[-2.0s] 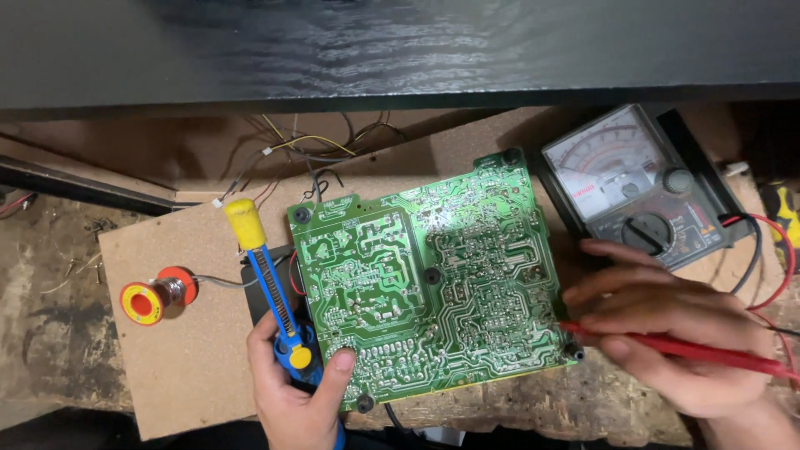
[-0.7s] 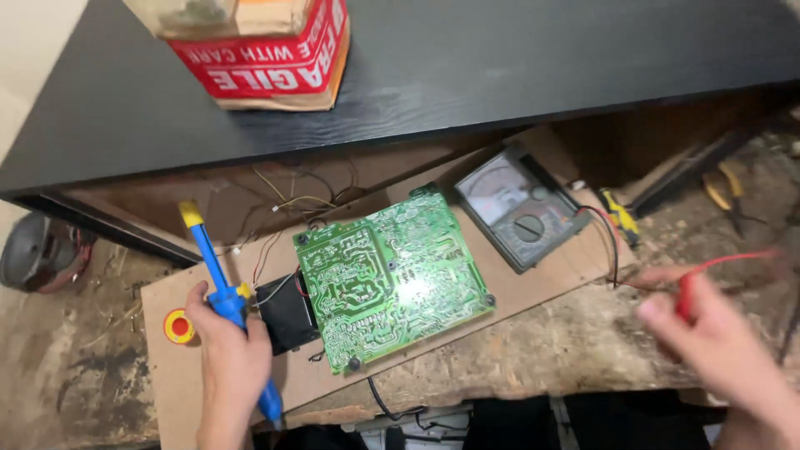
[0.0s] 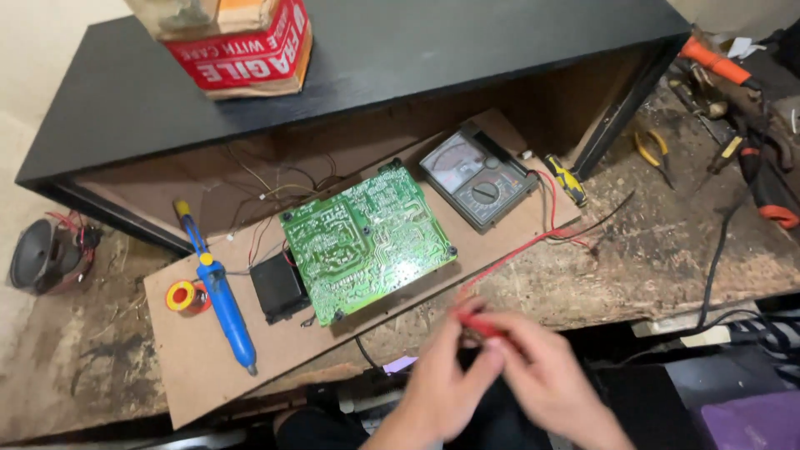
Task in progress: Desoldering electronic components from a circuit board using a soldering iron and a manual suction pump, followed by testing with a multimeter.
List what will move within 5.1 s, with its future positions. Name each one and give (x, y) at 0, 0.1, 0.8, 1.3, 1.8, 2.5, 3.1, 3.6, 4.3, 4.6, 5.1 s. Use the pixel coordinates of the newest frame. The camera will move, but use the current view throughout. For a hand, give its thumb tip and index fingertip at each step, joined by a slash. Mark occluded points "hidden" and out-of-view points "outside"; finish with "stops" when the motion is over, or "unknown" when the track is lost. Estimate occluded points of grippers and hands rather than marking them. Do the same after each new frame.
red multimeter probe: (482, 328) (452, 319) (481, 419) outside (385, 402) (350, 360) (397, 345) (405, 346) (415, 343) (427, 352) (398, 311)
black multimeter probe: (612, 216) (612, 216) (636, 285) (671, 310) (596, 345) (518, 336) (493, 324) (498, 320) (502, 307) (500, 306) (508, 299)
left hand: (476, 335)/(470, 301) (467, 311)/(481, 301) (501, 408)/(472, 415) (345, 420)/(355, 440) (401, 369)/(404, 349) (338, 348)/(375, 346) (420, 334)/(420, 331) (441, 343)/(433, 337) (452, 347)/(428, 315) (457, 345)/(449, 330) (424, 304)/(417, 289)
right hand: (500, 341)/(487, 316) (489, 355)/(474, 337) (638, 268)/(612, 269) (730, 267)/(715, 289) (662, 298)/(589, 310) (529, 296)/(500, 297) (475, 307)/(470, 309) (480, 300)/(478, 308) (486, 292)/(482, 301) (486, 285)/(484, 299) (538, 244)/(494, 262)

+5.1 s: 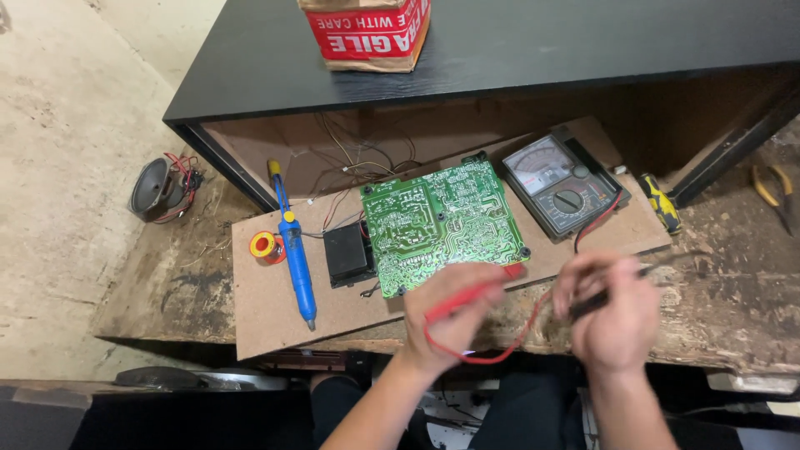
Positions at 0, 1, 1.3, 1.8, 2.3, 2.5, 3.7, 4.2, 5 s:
red multimeter probe: (472, 292) (476, 271) stops
black multimeter probe: (598, 300) (559, 223) (550, 227) stops
left hand: (499, 291)/(496, 274) (496, 263)/(495, 254) stops
right hand: (629, 256)/(575, 267) (534, 228)/(538, 219) (530, 232)/(532, 223) stops

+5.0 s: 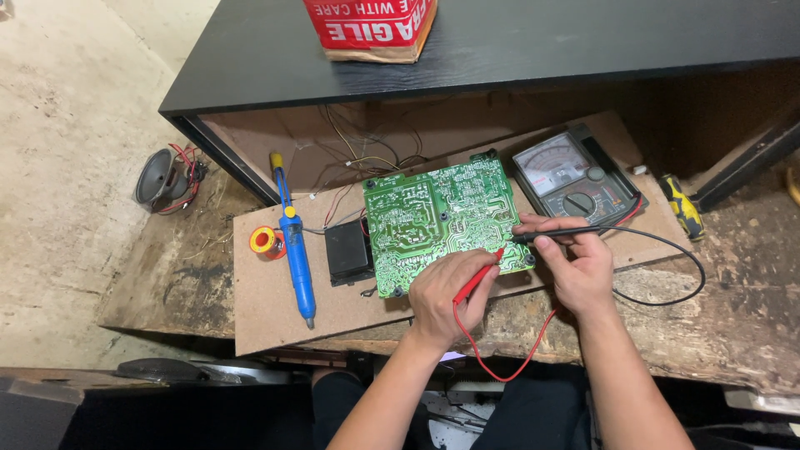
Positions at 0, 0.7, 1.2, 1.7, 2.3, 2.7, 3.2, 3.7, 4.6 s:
red multimeter probe: (478, 276) (477, 277) (476, 274) (479, 277) (478, 277) (479, 277) (480, 277) (601, 302) (679, 284)
black multimeter probe: (558, 233) (558, 234) (559, 233) (557, 234) (557, 234) (558, 235) (567, 235) (651, 307) (701, 255)
left hand: (496, 270)/(496, 263) (496, 269)/(496, 264) (495, 266)/(494, 258) (497, 268)/(496, 260) (497, 269)/(496, 260) (497, 267)/(496, 258) (496, 270)/(495, 261) (529, 346)/(524, 311) (313, 274)/(284, 261)
right hand: (536, 237)/(537, 229) (536, 237)/(537, 231) (537, 238)/(539, 232) (535, 239)/(536, 233) (535, 239)/(537, 232) (535, 239)/(537, 233) (547, 239)/(546, 234) (627, 304)/(622, 293) outside

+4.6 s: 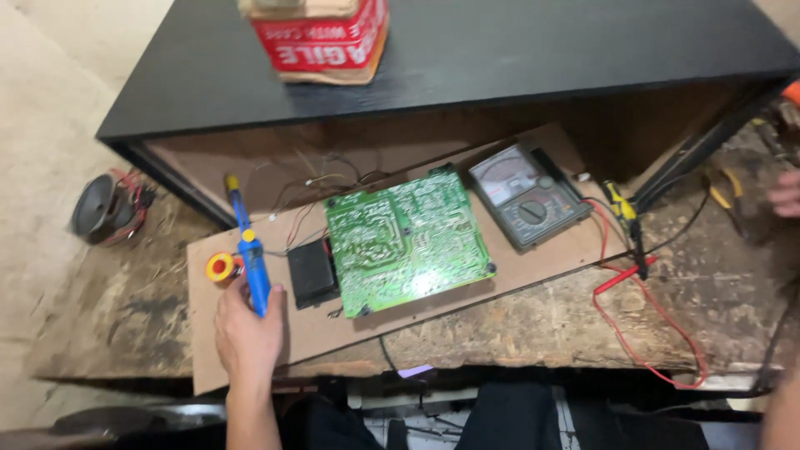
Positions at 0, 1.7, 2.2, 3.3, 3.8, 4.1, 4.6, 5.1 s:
blue and yellow desoldering pump: (252, 256) (334, 367) (447, 371) (350, 211) (355, 223) (354, 224) (353, 225) (363, 232)
orange-handled soldering iron: (792, 93) outside (516, 300) (550, 359) (532, 361) (536, 361) (539, 358) (542, 356)
left hand: (276, 290)/(245, 279) (415, 382)/(385, 344) (438, 371)/(440, 349) (315, 241)/(358, 181) (328, 254)/(363, 195) (330, 259)/(365, 198) (330, 260)/(363, 197) (342, 272)/(372, 208)
right hand: (796, 168)/(772, 184) outside (564, 358)/(533, 318) (574, 392)/(566, 361) (552, 397)/(547, 370) (554, 400)/(553, 370) (561, 392)/(558, 363) (564, 393)/(562, 363)

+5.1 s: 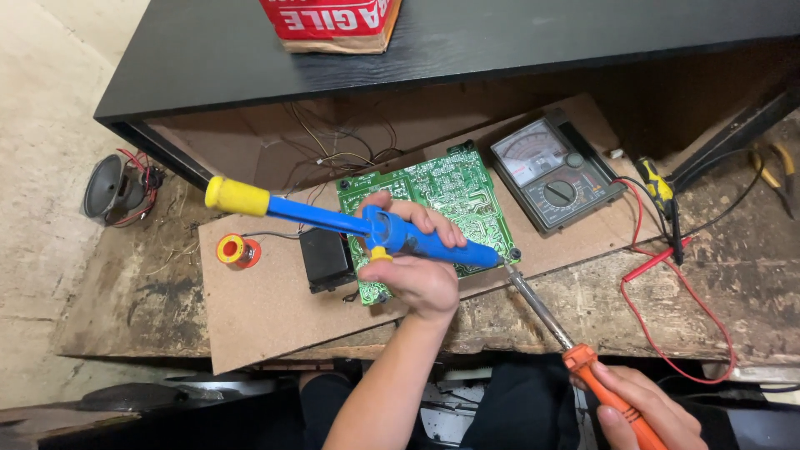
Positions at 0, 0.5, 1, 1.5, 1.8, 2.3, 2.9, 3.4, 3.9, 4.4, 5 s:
blue and yellow desoldering pump: (388, 231) (334, 272) (543, 434) (547, 404) (433, 262) (395, 173) (392, 175) (410, 170) (431, 169) (409, 184) (577, 427)
orange-handled soldering iron: (585, 365) (627, 368) (672, 335) (663, 350) (649, 358) (605, 359) (608, 356) (607, 354) (609, 354) (622, 360) (748, 345)
left hand: (365, 275)/(396, 200) (307, 318)/(344, 235) (534, 447)/(535, 416) (535, 424)/(545, 388) (425, 313)/(464, 255) (359, 192)/(400, 139) (362, 196)/(397, 145) (379, 191)/(416, 141) (400, 196)/(435, 141) (388, 206)/(421, 158) outside/(571, 410)
right hand: (603, 399)/(600, 366) (664, 419)/(654, 371) (689, 363)/(656, 347) (705, 438)/(686, 366) (662, 402)/(664, 358) (616, 398)/(617, 366) (621, 392)/(624, 359) (624, 393)/(626, 357) (625, 391)/(625, 355) (642, 398)/(638, 360) (768, 349)/(725, 347)

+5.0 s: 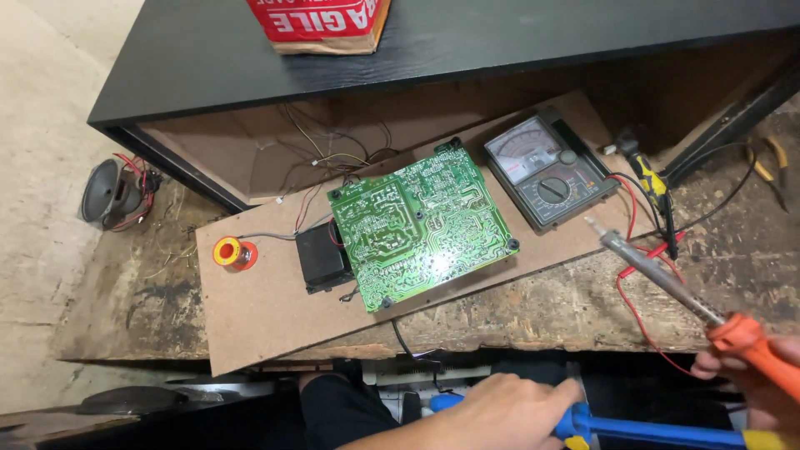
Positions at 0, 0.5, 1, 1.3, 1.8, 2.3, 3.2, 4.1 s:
blue and yellow desoldering pump: (572, 423) (553, 425) (602, 426) (561, 423) (622, 418) (413, 238) (312, 218) (335, 187)
orange-handled soldering iron: (744, 339) (705, 374) (798, 332) (756, 367) outside (761, 347) (651, 271) (612, 228)
left hand: (570, 448)/(567, 406) (674, 443)/(661, 418) (607, 435)/(606, 412) outside/(674, 446) (624, 444)/(625, 401) (343, 234)/(401, 210) (293, 240)/(298, 191) (321, 212)/(322, 160)
right hand: (764, 342)/(722, 341) (714, 408)/(669, 388) (788, 356)/(782, 334) (737, 393)/(719, 384) (795, 338)/(756, 320) (728, 408)/(752, 382) (687, 297)/(672, 262) (633, 232)/(626, 214)

